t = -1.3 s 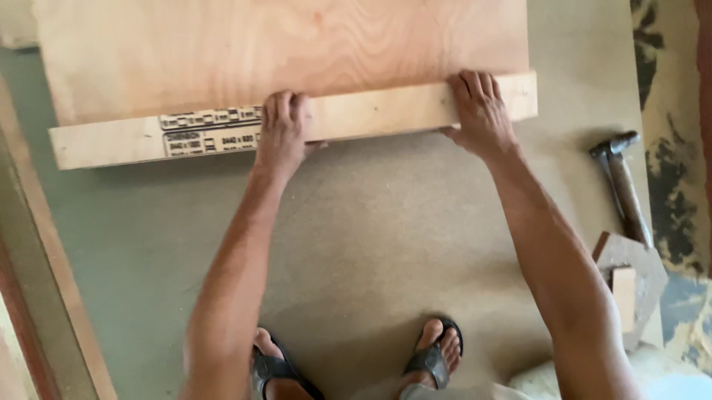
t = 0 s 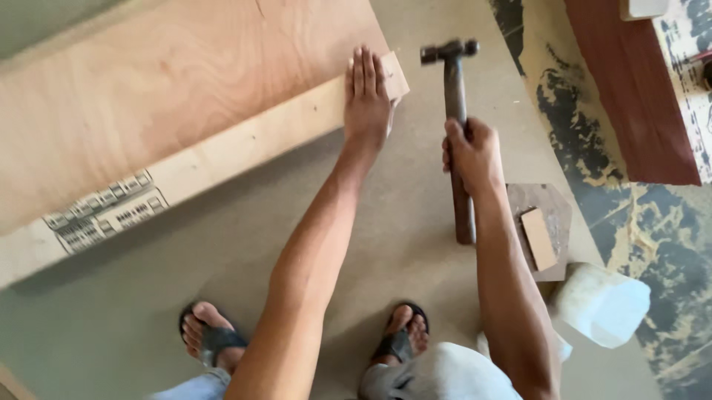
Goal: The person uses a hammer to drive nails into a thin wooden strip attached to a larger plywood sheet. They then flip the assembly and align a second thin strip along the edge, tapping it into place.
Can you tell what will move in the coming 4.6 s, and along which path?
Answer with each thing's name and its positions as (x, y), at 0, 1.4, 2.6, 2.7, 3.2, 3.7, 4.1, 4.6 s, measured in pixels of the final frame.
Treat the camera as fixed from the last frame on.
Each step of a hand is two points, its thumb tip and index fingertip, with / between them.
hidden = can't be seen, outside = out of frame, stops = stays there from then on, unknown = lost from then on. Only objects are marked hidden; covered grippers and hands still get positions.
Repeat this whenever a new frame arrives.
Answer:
ball-peen hammer with wooden handle: (456, 122) (518, 77) (442, 96) (452, 93) (446, 101) (452, 120) (406, 119) (434, 118)
thin plywood strip with printed label: (195, 176) (221, 138) (222, 137) (226, 128) (232, 130) (242, 126) (243, 131) (243, 131)
left hand: (399, 96)/(375, 53) (370, 112)/(371, 71) (396, 99)/(374, 52) (411, 81)/(381, 31) (398, 66)/(379, 16) (360, 83)/(379, 49) (349, 93)/(376, 56) (365, 82)/(380, 47)
right hand: (450, 111)/(447, 124) (461, 116)/(465, 112) (433, 113)/(439, 119) (436, 110)/(439, 120) (434, 108)/(436, 119) (435, 125)/(433, 124) (401, 123)/(396, 130) (417, 121)/(414, 128)

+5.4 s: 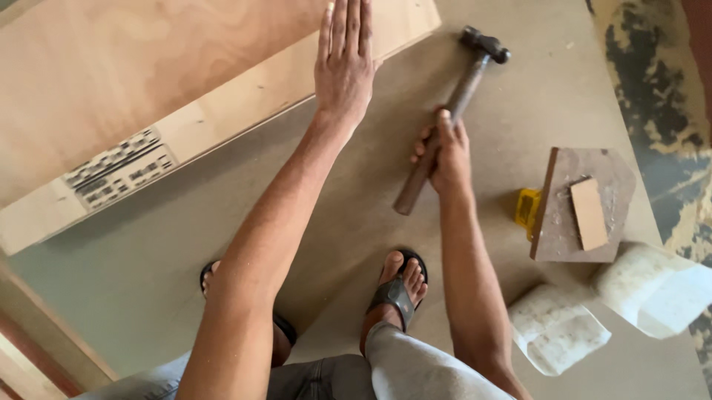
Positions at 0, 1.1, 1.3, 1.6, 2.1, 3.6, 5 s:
ball-peen hammer with wooden handle: (453, 111) (357, 122) (375, 79) (359, 87) (398, 92) (325, 73) (362, 159)
thin plywood strip with printed label: (222, 116) (213, 155) stops
left hand: (378, 60)/(360, 2) (311, 133)/(307, 96) (314, 132)/(306, 93) (306, 138)/(305, 93) (307, 133)/(301, 92) (255, 156)/(258, 114) (260, 204)/(253, 168)
right hand: (444, 115)/(438, 112) (369, 155)/(383, 145) (377, 149)/(394, 138) (373, 137)/(389, 128) (381, 136)/(397, 126) (332, 112)/(349, 96) (334, 203)/(343, 199)

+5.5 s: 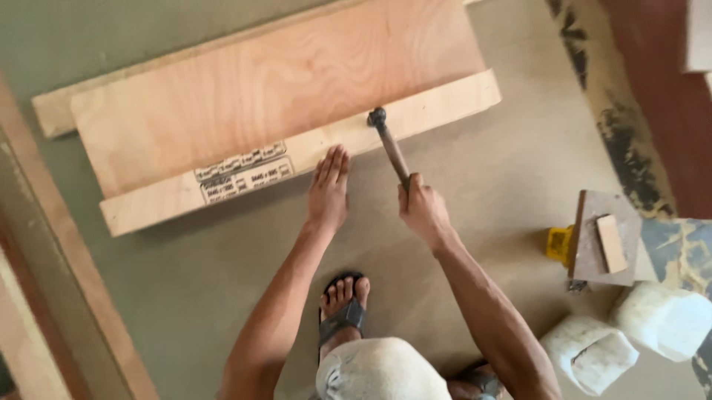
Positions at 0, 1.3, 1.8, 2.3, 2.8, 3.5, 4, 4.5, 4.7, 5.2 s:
ball-peen hammer with wooden handle: (395, 158) (425, 153) (399, 184) (363, 183) (341, 180) (349, 184) (298, 202) (295, 204) (362, 212) (319, 203)
left hand: (337, 187)/(346, 153) (315, 194)/(304, 166) (297, 200)/(287, 174) (297, 206)/(287, 177) (292, 204)/(289, 175) (296, 207)/(289, 178) (262, 227)/(245, 202) (257, 233)/(243, 205) stops
right hand: (405, 185)/(416, 183) (401, 200)/(405, 199) (369, 206)/(375, 209) (357, 207)/(366, 199) (349, 207)/(360, 200) (352, 208)/(363, 205) (308, 230)/(318, 220) (309, 230)/(318, 217) (319, 239)/(322, 229) (309, 232)/(318, 223)

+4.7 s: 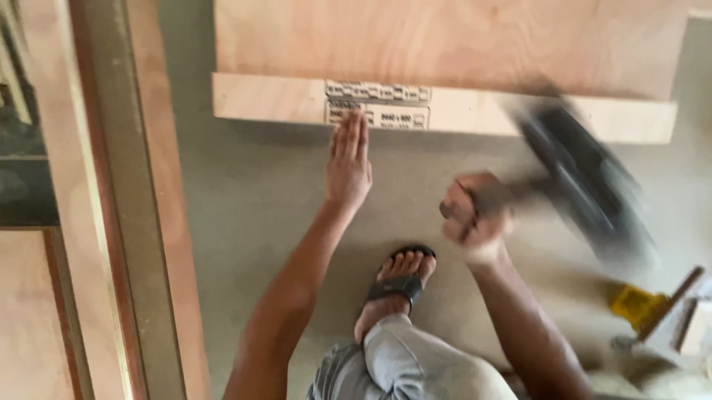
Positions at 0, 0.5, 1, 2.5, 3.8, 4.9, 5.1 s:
ball-peen hammer with wooden handle: (528, 191) (456, 153) (413, 131) (360, 124) (365, 119) (356, 187) (356, 187)
left hand: (357, 147)/(360, 114) (353, 152)/(357, 116) (352, 142)/(356, 108) (277, 135)/(271, 95) (283, 140)/(275, 101) (258, 146)/(229, 129) (252, 145)/(221, 126)
right hand: (457, 195)/(463, 185) (432, 179)/(444, 173) (417, 168)/(430, 166) (359, 157)/(371, 145) (369, 155)/(382, 155) (244, 109)/(238, 72) (261, 108)/(253, 71)

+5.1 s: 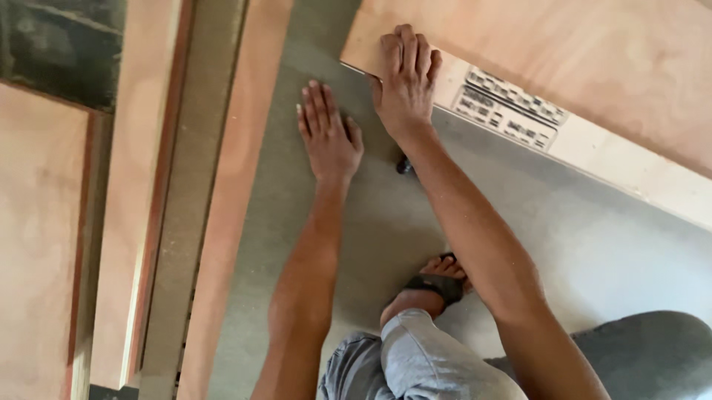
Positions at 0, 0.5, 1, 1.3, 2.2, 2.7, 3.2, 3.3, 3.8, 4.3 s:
left hand: (347, 115)/(321, 84) (345, 116)/(319, 82) (586, 200)/(625, 175) (598, 198)/(640, 169) (610, 205)/(656, 180) (622, 211)/(655, 192) (609, 221)/(634, 190) (601, 207)/(631, 183) (577, 179)/(610, 145) (526, 163)/(557, 108)
right hand: (372, 78)/(389, 37) (474, 127)/(516, 98) (595, 187)/(656, 176) (648, 203)/outside (694, 230)/outside (648, 222)/outside (634, 208)/(683, 190) (623, 208)/(664, 184) (626, 206)/(679, 175) (566, 181)/(639, 160)

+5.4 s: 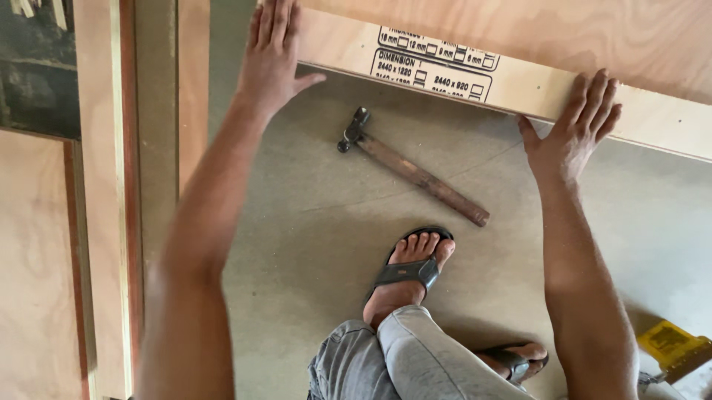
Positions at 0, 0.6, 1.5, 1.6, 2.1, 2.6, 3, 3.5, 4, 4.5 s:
ball-peen hammer with wooden handle: (409, 170) (409, 170) (409, 170) (409, 170) (409, 170) (409, 170) (409, 170) (413, 174) (544, 225) (574, 238)
left hand: (319, 78)/outside (272, 65)/(280, 7) (509, 106)/(540, 67) (509, 102)/(543, 67) (525, 122)/(553, 71) (538, 115)/(563, 81) (534, 112)/(537, 94) (501, 144)/(497, 151) (514, 124)/(523, 120) (534, 101)/(562, 60)
right hand: (520, 122)/(584, 78) (530, 124)/(577, 79) (545, 136)/(584, 88) (562, 140)/(613, 92) (679, 168)/outside (590, 147)/(575, 153) (588, 142)/(580, 157) (408, 179)/(421, 157) (503, 200)/(513, 197) (615, 134)/(646, 114)

